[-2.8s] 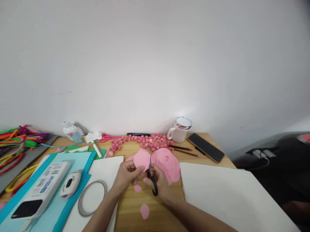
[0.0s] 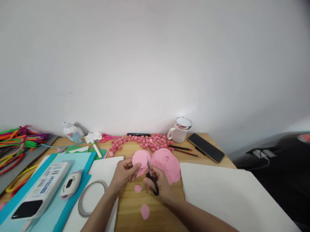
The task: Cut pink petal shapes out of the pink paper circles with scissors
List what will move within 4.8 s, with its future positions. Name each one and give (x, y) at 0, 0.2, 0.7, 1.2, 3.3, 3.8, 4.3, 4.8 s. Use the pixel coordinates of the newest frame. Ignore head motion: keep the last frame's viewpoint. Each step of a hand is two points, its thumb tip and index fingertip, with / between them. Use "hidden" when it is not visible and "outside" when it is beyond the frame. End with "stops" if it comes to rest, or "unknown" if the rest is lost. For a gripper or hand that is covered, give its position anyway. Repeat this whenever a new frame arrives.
right hand: (143, 178)/(147, 177) (143, 180)/(146, 177) (139, 187)/(144, 176) (139, 185)/(145, 178) unknown

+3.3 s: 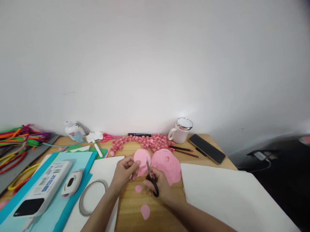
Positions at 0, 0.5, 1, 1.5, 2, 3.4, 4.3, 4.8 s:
left hand: (141, 162)/(137, 169) (146, 167)/(138, 175) (144, 165)/(135, 173) (145, 166)/(137, 174) (146, 167)/(138, 175) (146, 167)/(139, 174) (141, 161)/(137, 169) (147, 166)/(141, 175)

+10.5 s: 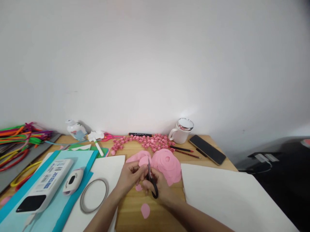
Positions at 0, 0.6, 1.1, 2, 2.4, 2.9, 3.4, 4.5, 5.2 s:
black-handled scissors: (152, 179) (151, 178) (151, 178) (151, 178) (150, 178) (150, 179) (150, 179) (145, 178) (149, 165)
left hand: (149, 165)/(142, 177) (147, 163)/(139, 177) (144, 162)/(141, 170) (145, 163)/(142, 172) (141, 161)/(140, 168) (144, 162)/(141, 171) (144, 163)/(142, 170) (134, 165)/(133, 167) (132, 178)/(132, 173)
right hand: (140, 184)/(145, 180) (141, 183)/(144, 179) (142, 182)/(145, 180) (141, 184)/(145, 180) (142, 184)/(145, 181) (139, 184)/(144, 182) (139, 185)/(145, 181) (149, 178)/(142, 173) (152, 164)/(147, 162)

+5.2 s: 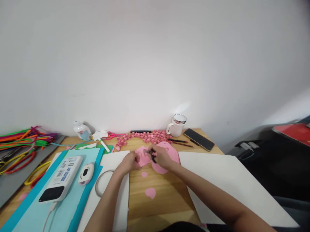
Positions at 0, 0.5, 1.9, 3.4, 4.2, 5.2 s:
black-handled scissors: (152, 155) (181, 137) (152, 161) (155, 159) stops
pink paper circle cut into a spiral: (143, 155) (166, 154) stops
pink paper circle: hidden (143, 155) (141, 144) (144, 147) (143, 145) (145, 147)
left hand: (137, 169)/(137, 164) (140, 166)/(140, 163) (145, 149)/(145, 157) (150, 153)/(148, 163) stops
right hand: (154, 154)/(150, 153) (176, 135)/(177, 134) (144, 168)/(147, 161) (147, 163)/(150, 161) stops

